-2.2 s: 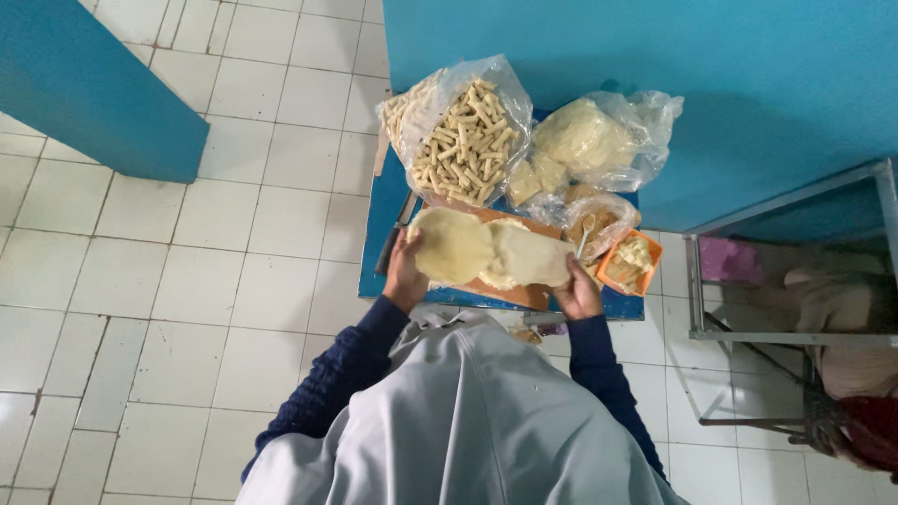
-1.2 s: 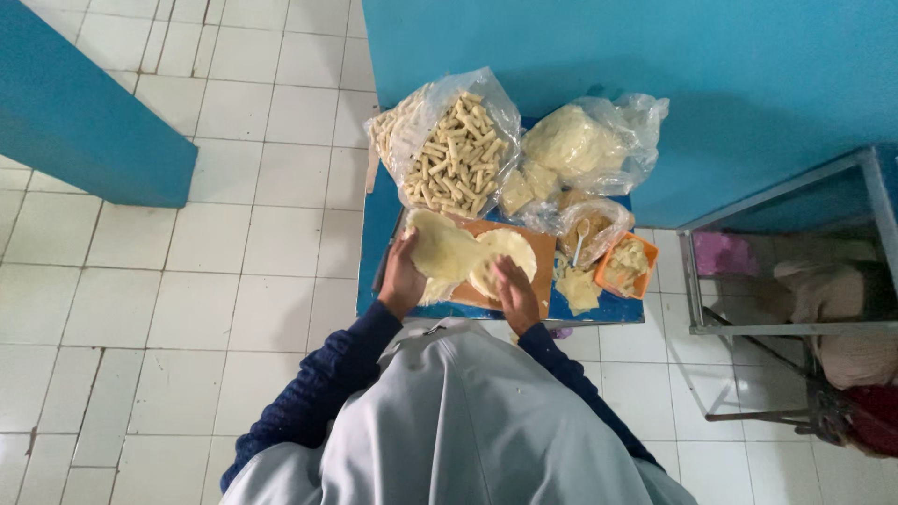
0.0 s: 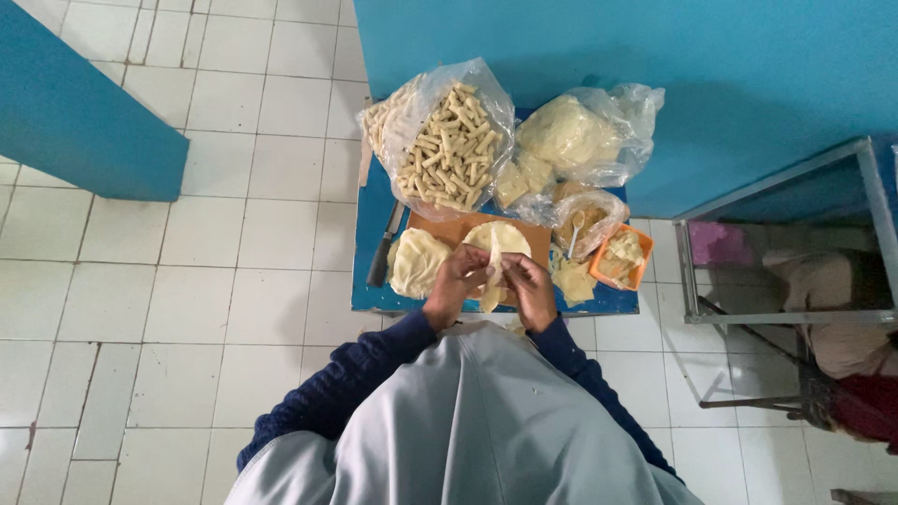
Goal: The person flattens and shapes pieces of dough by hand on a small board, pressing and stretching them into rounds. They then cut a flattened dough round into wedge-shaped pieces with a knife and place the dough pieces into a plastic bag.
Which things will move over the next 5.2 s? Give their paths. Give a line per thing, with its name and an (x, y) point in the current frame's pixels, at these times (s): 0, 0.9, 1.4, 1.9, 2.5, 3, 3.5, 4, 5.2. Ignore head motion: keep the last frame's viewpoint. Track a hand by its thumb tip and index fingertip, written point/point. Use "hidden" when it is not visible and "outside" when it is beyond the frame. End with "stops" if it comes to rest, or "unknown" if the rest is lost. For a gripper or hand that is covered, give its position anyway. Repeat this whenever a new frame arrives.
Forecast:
left hand: (493, 269)/(488, 259) (478, 255)/(480, 257) (483, 251)/(481, 252) (482, 249)/(481, 250) (481, 249)/(480, 248) (497, 267)/(493, 250) (496, 258)/(496, 242) (473, 254)/(475, 243) (472, 257)/(465, 256)
right hand: (505, 263)/(496, 261) (510, 262)/(506, 247) (499, 268)/(510, 246) (497, 268)/(509, 250) (504, 267)/(511, 246) (509, 266)/(510, 245) (515, 256)/(512, 242) (502, 256)/(497, 253) (498, 245)/(490, 244)

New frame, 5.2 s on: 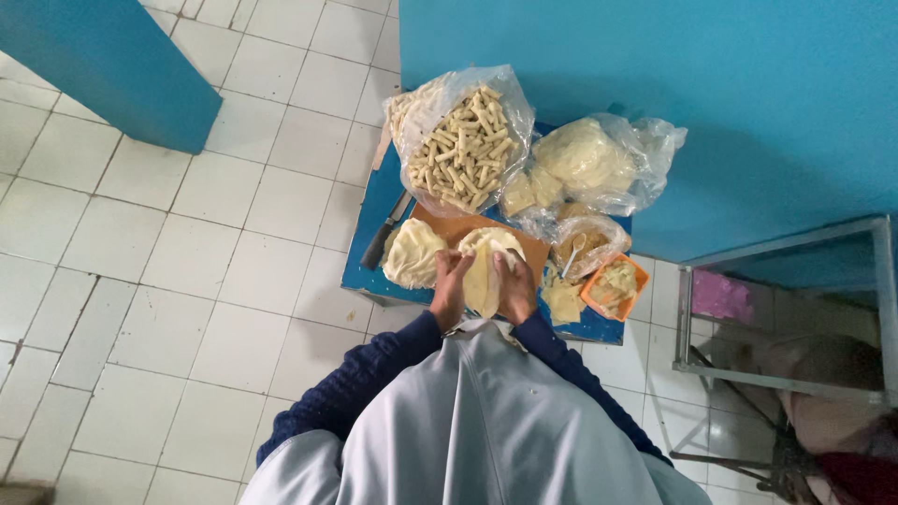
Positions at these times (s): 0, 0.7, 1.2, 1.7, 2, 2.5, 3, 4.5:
small stack of dough wrappers: (481, 278) (446, 263) (404, 261) (400, 261) (434, 256) (473, 254) (467, 247) (471, 267)
thin dough wrapper: hidden (493, 279) (549, 256) (491, 256) stops
left hand: (470, 259)/(463, 257) (429, 239)/(426, 229) (381, 236)/(383, 227) (377, 241)/(391, 238) (412, 235)/(428, 233) (468, 244)/(473, 244) (475, 252)/(476, 255) (467, 261)/(469, 246)
right hand: (497, 252)/(489, 249) (523, 278)/(512, 268) (554, 266)/(554, 255) (475, 286)/(473, 261) (473, 281)/(482, 256) (475, 265)/(484, 255) (482, 259)/(481, 255) (478, 253)/(486, 244)

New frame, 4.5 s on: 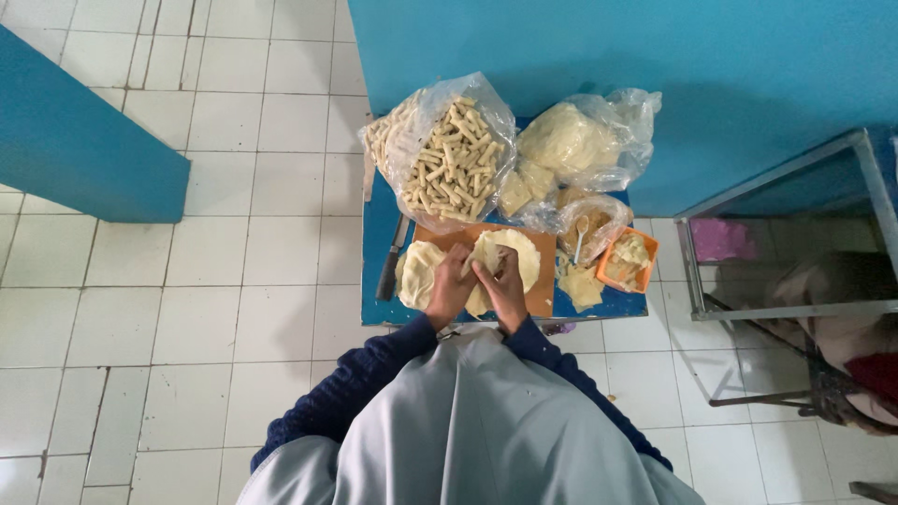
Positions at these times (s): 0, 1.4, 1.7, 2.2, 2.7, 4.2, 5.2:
small stack of dough wrappers: (481, 274) (403, 269) (398, 274) (440, 270) (484, 263) (436, 267) (484, 280)
thin dough wrapper: hidden (568, 253) (504, 262) (505, 262) (505, 262) (505, 262) hidden
thin dough wrapper: hidden hidden hidden hidden hidden (553, 284) (506, 246)
left hand: (476, 269)/(475, 254) (373, 256)/(375, 246) (368, 262)/(373, 254) (413, 253)/(427, 247) (475, 262)/(486, 247) (419, 246)/(425, 234) (478, 278)/(488, 259)
right hand: (485, 258)/(490, 247) (566, 257)/(563, 248) (491, 280)/(485, 264) (490, 288)/(491, 262) (491, 269)/(496, 256) (580, 271)/(572, 261) (512, 266)/(498, 256)

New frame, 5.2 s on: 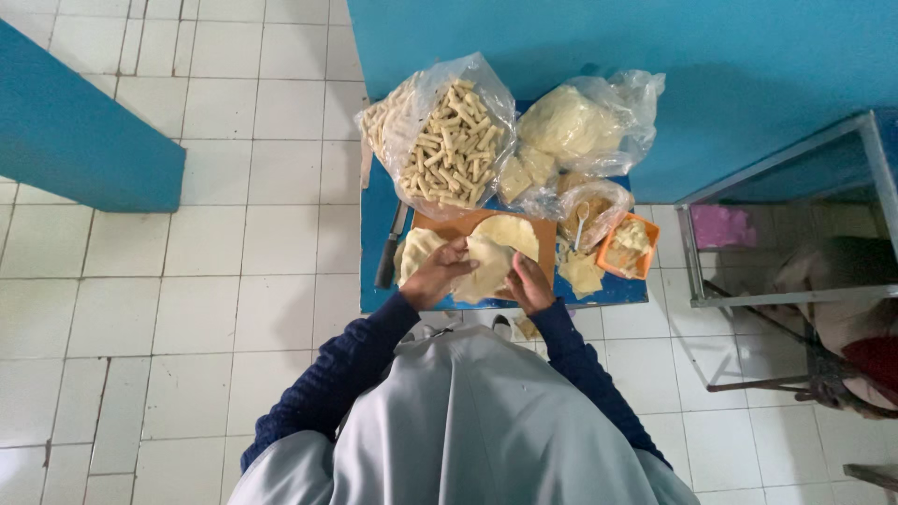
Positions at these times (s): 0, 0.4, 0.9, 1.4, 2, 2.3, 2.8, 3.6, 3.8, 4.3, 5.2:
small stack of dough wrappers: (484, 268) (507, 280) (514, 268) (512, 275) (504, 252) stops
crumpled pile of dough wrappers: (418, 255) (418, 255) (418, 255) (418, 255) (418, 255) (418, 255) (418, 255) (418, 255) (418, 255) (433, 261) (464, 257)
left hand: (477, 266)/(487, 247) (491, 266)/(491, 261) (475, 248)/(472, 245) (489, 257)/(491, 248) (491, 228)/(486, 223) (485, 225)/(484, 222) (503, 262)/(516, 233) (521, 281)/(534, 250) (509, 279)/(515, 237) (426, 252)/(421, 225) (474, 247)/(471, 237)
right hand: (512, 254)/(498, 244) (525, 257)/(526, 250) (546, 253)/(541, 252) (541, 256)/(535, 253) (522, 226)/(529, 221) (524, 235)/(527, 230) (525, 244)/(529, 232) (564, 274)/(561, 262) (532, 253)/(537, 232) (475, 268)/(474, 236) (485, 250)/(482, 236)

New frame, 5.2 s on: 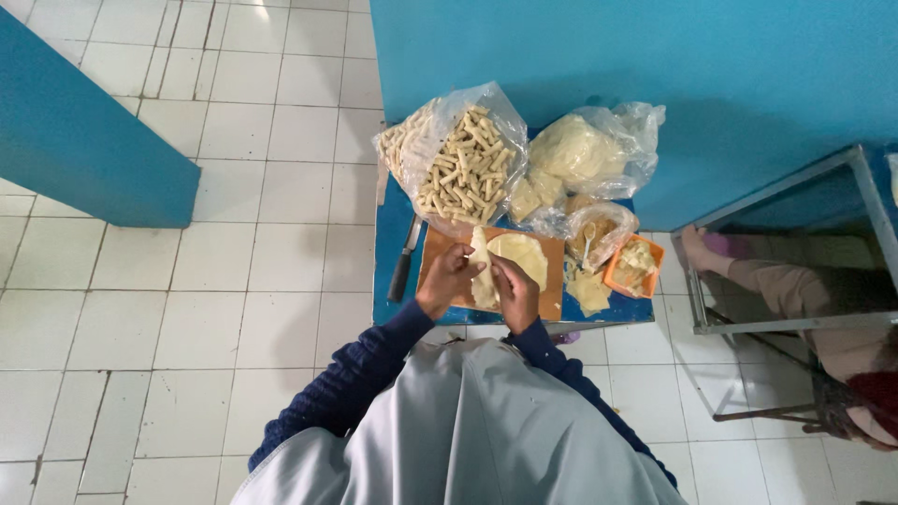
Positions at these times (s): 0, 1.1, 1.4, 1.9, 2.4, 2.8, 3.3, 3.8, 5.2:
crumpled pile of dough wrappers: (481, 267) (459, 276) (424, 270) (423, 276) (465, 276) (491, 272) (496, 282) (499, 281) (392, 263)
thin dough wrapper: hidden (522, 287) (574, 264) (509, 268) (517, 262) (517, 262) hidden hidden hidden
left hand: (483, 265)/(480, 255) (424, 259)/(438, 250) (400, 260)/(411, 248) (399, 266)/(407, 260) (434, 253)/(460, 251) (475, 266)/(482, 266) (484, 275)/(479, 269) (475, 276)/(473, 270) (373, 265)/(376, 251)
right hand: (494, 267)/(492, 253) (544, 283)/(533, 271) (581, 264)/(573, 257) (496, 295)/(493, 273) (497, 286)/(502, 256) (502, 272)/(501, 272) (523, 273)/(514, 271) (532, 274)/(508, 265) (531, 268)/(525, 245)

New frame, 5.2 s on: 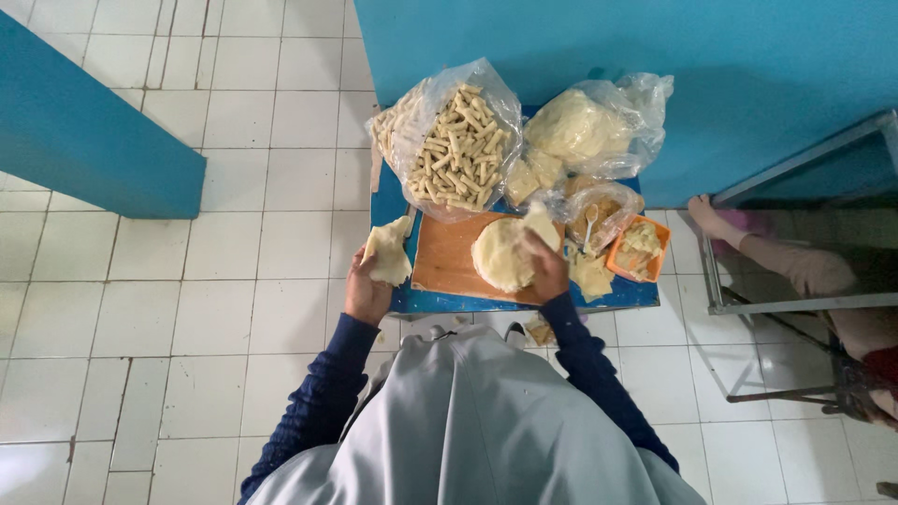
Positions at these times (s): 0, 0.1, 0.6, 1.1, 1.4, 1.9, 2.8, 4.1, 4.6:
crumpled pile of dough wrappers: (389, 251) (392, 254) (423, 253) (485, 259) (491, 267) (495, 261) (495, 272) (419, 252) (386, 250)
thin dough wrapper: (539, 229) (510, 251) (511, 247) (511, 247) (511, 247) (511, 247) (511, 247) (511, 247) hidden
thin dough wrapper: hidden hidden hidden hidden hidden hidden hidden (543, 268) (507, 249)
left hand: (372, 253)/(375, 238) (373, 258)/(375, 240) (410, 254)/(409, 226) (459, 237)/(460, 207) (492, 258)/(476, 252) (466, 254)/(467, 253) (492, 261)/(472, 249) (387, 227)/(394, 232) (367, 230)/(381, 226)
right hand: (533, 252)/(526, 229) (506, 268)/(496, 242) (481, 284)/(489, 250) (493, 265)/(490, 261) (497, 262)/(496, 260) (521, 258)/(514, 256) (522, 266)/(530, 262) (574, 260)/(565, 251) (498, 274)/(487, 250)

